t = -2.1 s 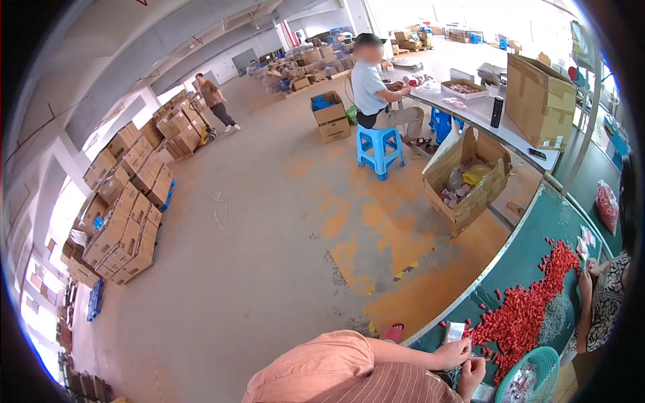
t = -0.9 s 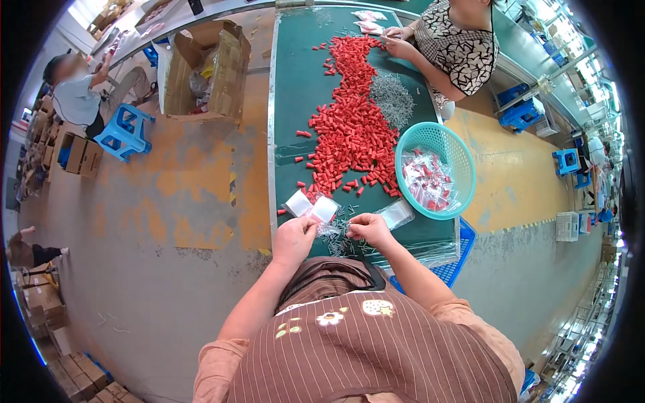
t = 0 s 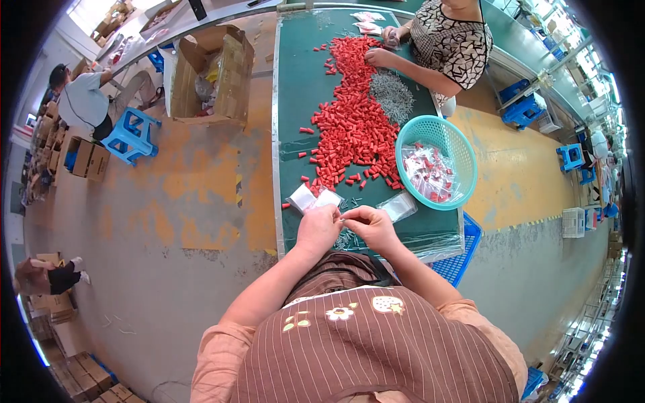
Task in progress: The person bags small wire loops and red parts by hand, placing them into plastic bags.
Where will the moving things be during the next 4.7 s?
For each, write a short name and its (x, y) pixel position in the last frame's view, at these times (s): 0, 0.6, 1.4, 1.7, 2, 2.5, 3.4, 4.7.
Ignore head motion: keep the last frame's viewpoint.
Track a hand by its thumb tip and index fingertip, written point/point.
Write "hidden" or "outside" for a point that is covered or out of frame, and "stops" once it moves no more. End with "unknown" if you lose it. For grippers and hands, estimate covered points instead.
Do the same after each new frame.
small clear plastic bag: (340, 221) (342, 225) (327, 217) (323, 214) (329, 203) (333, 204) (335, 211) (327, 210)
left hand: (340, 218)/(335, 218) (341, 223)/(337, 223) (324, 214)/(323, 217) (319, 214)/(321, 215) (321, 205)/(320, 206) (327, 206)/(327, 209) (326, 212)/(323, 214) (325, 207)/(321, 210)
right hand: (345, 224)/(343, 219) (355, 231)/(354, 230) (364, 188)/(363, 176) (360, 182)/(362, 178) (372, 182)/(372, 178) (342, 203)/(339, 195) (360, 209)/(358, 202) (336, 215)/(333, 209)

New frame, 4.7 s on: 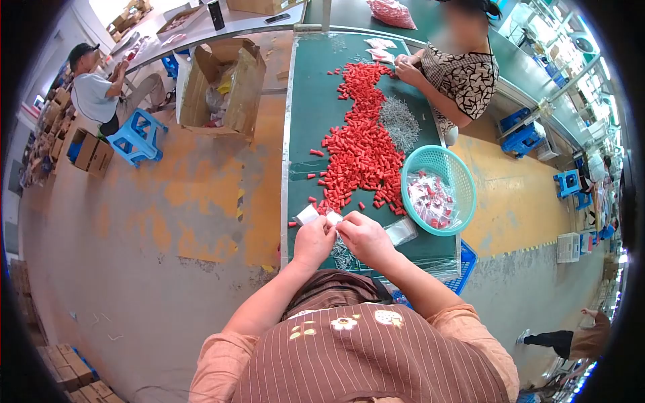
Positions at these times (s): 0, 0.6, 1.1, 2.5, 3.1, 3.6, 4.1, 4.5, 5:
small clear plastic bag: (336, 231) (347, 240) (359, 240) (374, 292) (399, 316) hidden hidden hidden hidden
small clear plastic bag: hidden hidden hidden hidden hidden hidden (367, 274) (354, 282) (358, 281)
small red plastic part: hidden (347, 243) (358, 242) hidden (396, 315) hidden hidden hidden hidden
left hand: (333, 229)/(329, 230) (346, 236)/(347, 237) (350, 238)/(350, 237) (371, 286)/(369, 280) (382, 281)/(386, 283) (371, 292)/(387, 275) (367, 273)/(364, 275) (354, 281)/(350, 283) (358, 275)/(358, 273)
right hand: (344, 237)/(343, 231) (353, 240)/(353, 236) (368, 236)/(369, 228) (380, 303)/(381, 301) (412, 318)/(412, 316) (366, 291)/(374, 283) (372, 280)/(376, 279) (361, 286)/(359, 284) (368, 285)/(369, 281)

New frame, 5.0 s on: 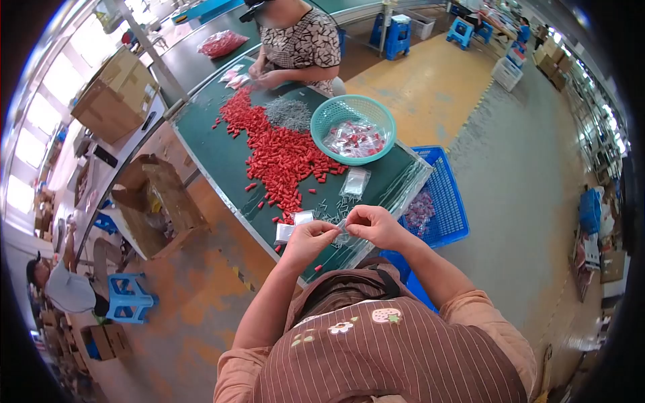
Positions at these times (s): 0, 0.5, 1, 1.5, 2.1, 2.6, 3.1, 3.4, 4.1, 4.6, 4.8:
small clear plastic bag: (342, 235) (342, 208) (329, 201) (318, 216) (303, 228) (306, 222) (310, 216) (310, 219) (292, 225) (300, 222) (301, 213)
small red plastic part: hidden hidden hidden hidden hidden hidden hidden hidden hidden (311, 176) (301, 194)
left hand: (337, 230)/(338, 230) (338, 219)/(335, 222) (333, 210)/(331, 214) (311, 213)/(314, 215) (297, 228)/(296, 230) (301, 224)/(300, 226) (307, 218)/(306, 220) (302, 221)/(302, 222) (284, 222)/(283, 225) (292, 215)/(292, 219) (295, 211)/(295, 213)
right hand: (350, 230)/(349, 227) (349, 199)/(350, 190) (337, 203)/(337, 204) (324, 217)/(324, 217) (323, 202)/(322, 199) (316, 203)/(317, 199) (315, 212)/(311, 207) (316, 192)/(313, 189) (314, 178)/(313, 176) (316, 175)/(314, 173) (306, 195)/(302, 193)

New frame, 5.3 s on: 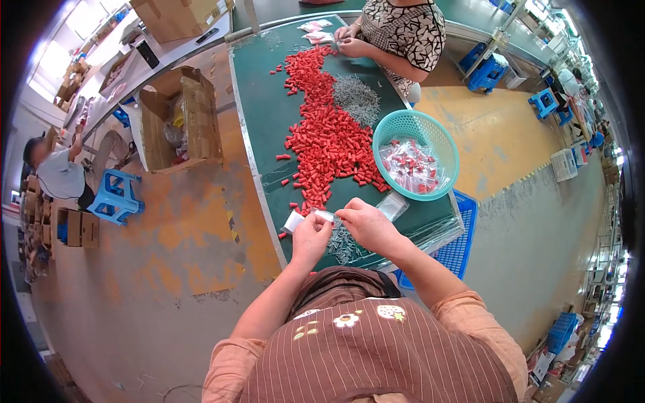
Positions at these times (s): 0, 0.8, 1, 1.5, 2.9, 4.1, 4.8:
small clear plastic bag: (334, 224) (341, 230) (343, 233) (351, 231) hidden hidden hidden
small red plastic part: (336, 217) (339, 235) hidden hidden hidden hidden hidden
left hand: (327, 223)/(325, 225) (341, 226)/(342, 227) (344, 233)/(345, 232) (344, 228)/(344, 226) (351, 214)/(359, 207) (360, 238)/(360, 235) (358, 239)/(356, 238)
right hand: (345, 222)/(343, 216) (346, 235)/(343, 229) (348, 232)/(346, 229) (359, 227)/(358, 216) (448, 243)/(449, 232) (372, 238)/(369, 222) (391, 231)/(397, 218)

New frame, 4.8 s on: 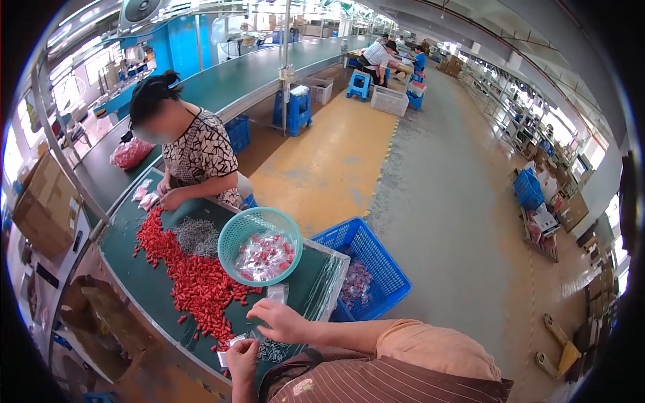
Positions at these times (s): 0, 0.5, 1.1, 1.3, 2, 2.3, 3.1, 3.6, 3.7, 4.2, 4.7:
small clear plastic bag: (256, 342) (259, 343) (260, 346) (260, 346) (257, 337) (257, 343) (248, 357) (247, 357) (249, 357) (257, 349) (253, 349)
small wire loop: hidden hidden hidden hidden hidden hidden hidden hidden (264, 337) (251, 343) (247, 346)
left hand: (257, 342)/(256, 343) (260, 345)/(257, 347) (264, 348)/(260, 350) (265, 348)/(261, 351) (259, 349)/(255, 352) (251, 348)/(252, 349) (241, 354)/(243, 354) (241, 358)/(241, 357) (242, 358)/(243, 356) (250, 352)/(249, 351) (252, 349)/(252, 348)
right hand: (258, 326)/(253, 315) (263, 342)/(264, 338) (265, 346)/(264, 343) (266, 347)/(265, 344) (269, 343)/(269, 341) (267, 354)/(266, 350) (272, 339)/(270, 337) (267, 338)/(265, 337) (267, 337)/(266, 336) (254, 341)/(251, 339) (254, 346)/(253, 346)

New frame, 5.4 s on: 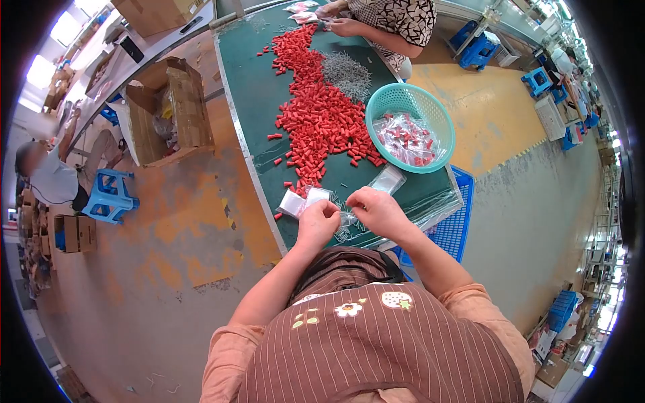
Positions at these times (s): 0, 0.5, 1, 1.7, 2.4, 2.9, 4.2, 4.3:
small clear plastic bag: (344, 219) (315, 223) (309, 219) (325, 208) (331, 208) (333, 207) (345, 209) (346, 208)
small red plastic part: hidden hidden hidden hidden (330, 204) hidden (347, 211) (348, 211)
left hand: (336, 215)/(335, 214) (309, 221)/(310, 220) (302, 210)/(302, 214) (325, 203)/(324, 206) (327, 203)/(326, 207) (334, 210)/(332, 206) (337, 206)/(337, 205) (338, 206)/(337, 204)
right hand: (356, 206)/(351, 204) (320, 172)/(313, 162) (340, 177)/(340, 176) (328, 204)/(328, 196) (337, 207)/(333, 199) (340, 211)/(339, 205) (354, 205)/(352, 193) (357, 204)/(354, 192)

